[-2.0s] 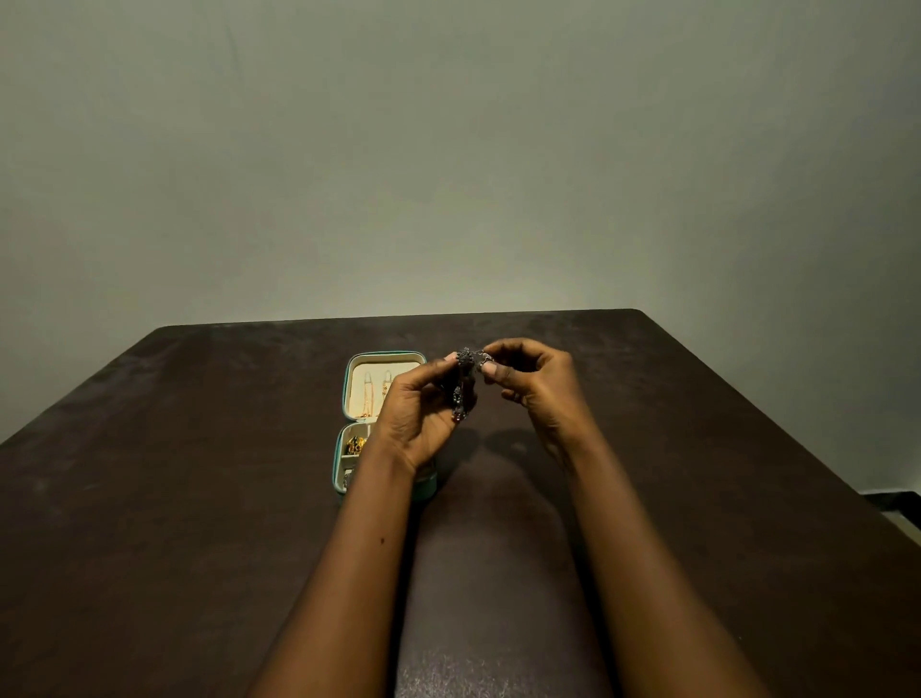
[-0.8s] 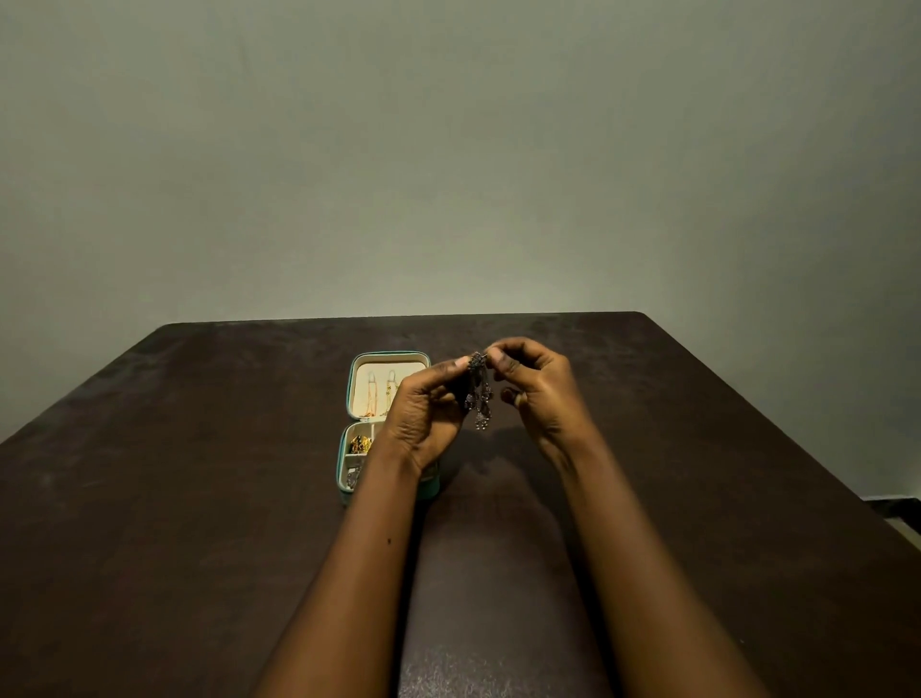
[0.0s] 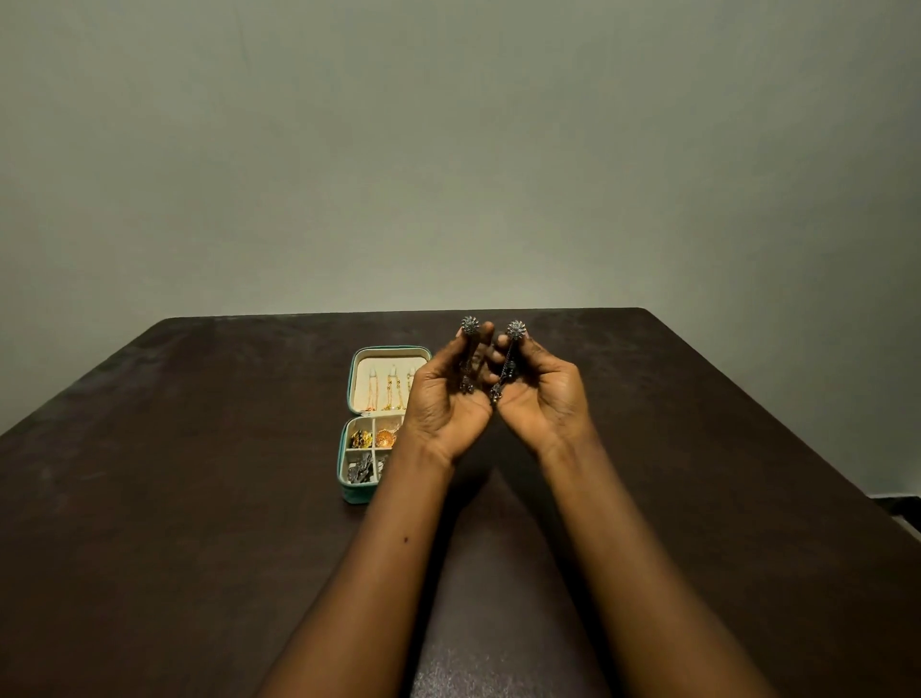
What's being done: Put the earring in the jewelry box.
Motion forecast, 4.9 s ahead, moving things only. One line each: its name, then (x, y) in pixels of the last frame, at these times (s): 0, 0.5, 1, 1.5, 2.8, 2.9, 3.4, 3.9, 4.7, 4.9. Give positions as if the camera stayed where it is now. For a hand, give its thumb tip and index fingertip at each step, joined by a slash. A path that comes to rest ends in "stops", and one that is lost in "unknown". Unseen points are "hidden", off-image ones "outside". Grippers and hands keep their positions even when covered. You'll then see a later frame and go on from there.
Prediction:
dark silver dangling earring: (469, 351) (468, 350) (483, 353) (413, 381) (381, 444) (378, 452) hidden hidden hidden hidden
dark silver dangling earring: (509, 358) (506, 357) (499, 360) (447, 386) (392, 446) (389, 453) (391, 465) hidden hidden hidden
left hand: (473, 334)/(493, 331) (479, 332)/(494, 324) (493, 332)/(509, 319) (406, 357)/(419, 348) (378, 419)/(381, 412) (381, 418)/(381, 414) (385, 450)/(383, 454) (382, 445)/(385, 449) (350, 406)/(359, 401) (343, 403)/(329, 382)
right hand: (510, 335)/(506, 332) (506, 332)/(499, 329) (502, 332)/(491, 320) (444, 356)/(437, 353) (388, 414)/(387, 408) (381, 421)/(382, 419) (385, 453)/(385, 445) (382, 453)/(384, 445) (384, 473)/(389, 450) (411, 423)/(414, 414)

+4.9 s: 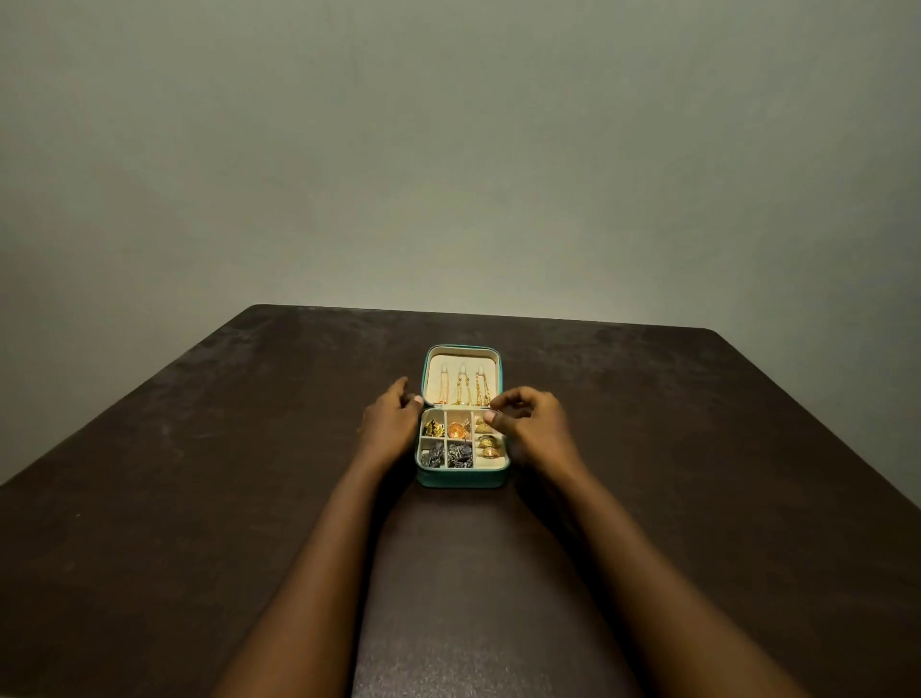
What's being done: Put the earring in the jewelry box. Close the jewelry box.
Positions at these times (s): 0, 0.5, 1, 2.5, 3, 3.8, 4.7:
teal jewelry box: (462, 417) (462, 417) (466, 418) (471, 455) stops
left hand: (418, 394)/(405, 374) (420, 393)/(410, 382) (424, 389)/(432, 375) (411, 446)/(440, 413) (412, 414)/(443, 396) (424, 407)/(437, 414) (384, 449)/(406, 451)
right hand: (482, 418)/(486, 410) (507, 396)/(504, 392) (502, 396)/(492, 386) (525, 454)/(511, 422) (501, 422)/(497, 410) (468, 433)/(472, 408) (472, 434)/(483, 412)

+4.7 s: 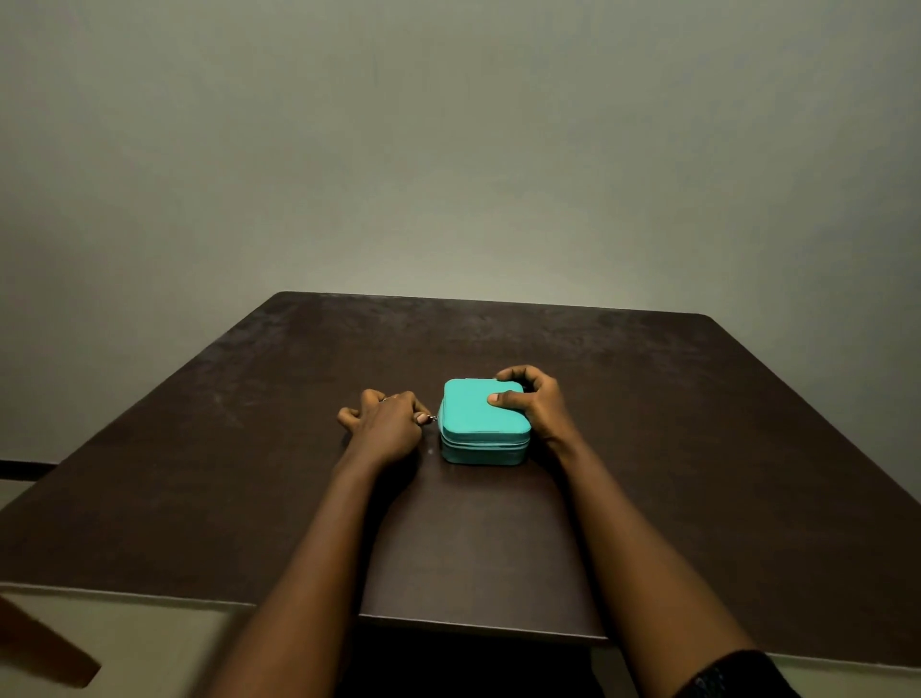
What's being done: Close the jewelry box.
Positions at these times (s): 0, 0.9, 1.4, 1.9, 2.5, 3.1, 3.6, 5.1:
left hand: (411, 414)/(429, 416) (488, 443)/(471, 454) (470, 407)/(475, 389) (468, 405)/(475, 389) (466, 405)/(474, 389) (463, 406)/(473, 389) (461, 406)/(473, 386) (492, 426)/(466, 386)
right hand: (487, 402)/(496, 382) (488, 398)/(495, 383) (541, 387)/(542, 400) (477, 458)/(503, 449) (486, 453)/(498, 455) (545, 438)/(553, 447) (539, 398)/(546, 403) (523, 423)/(509, 412)

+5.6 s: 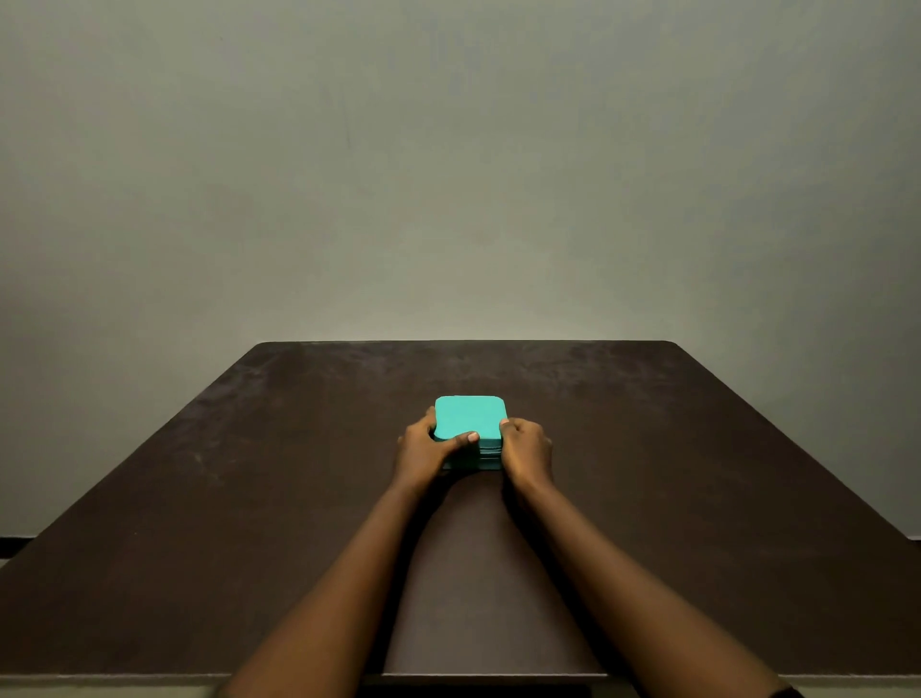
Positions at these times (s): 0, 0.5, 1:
teal jewelry box: (471, 429) (464, 402) (464, 399)
left hand: (484, 436)/(466, 417) (474, 405)/(456, 387) (460, 399)/(452, 392)
right hand: (508, 422)/(493, 437) (498, 394)/(488, 410) (498, 397)/(502, 391)

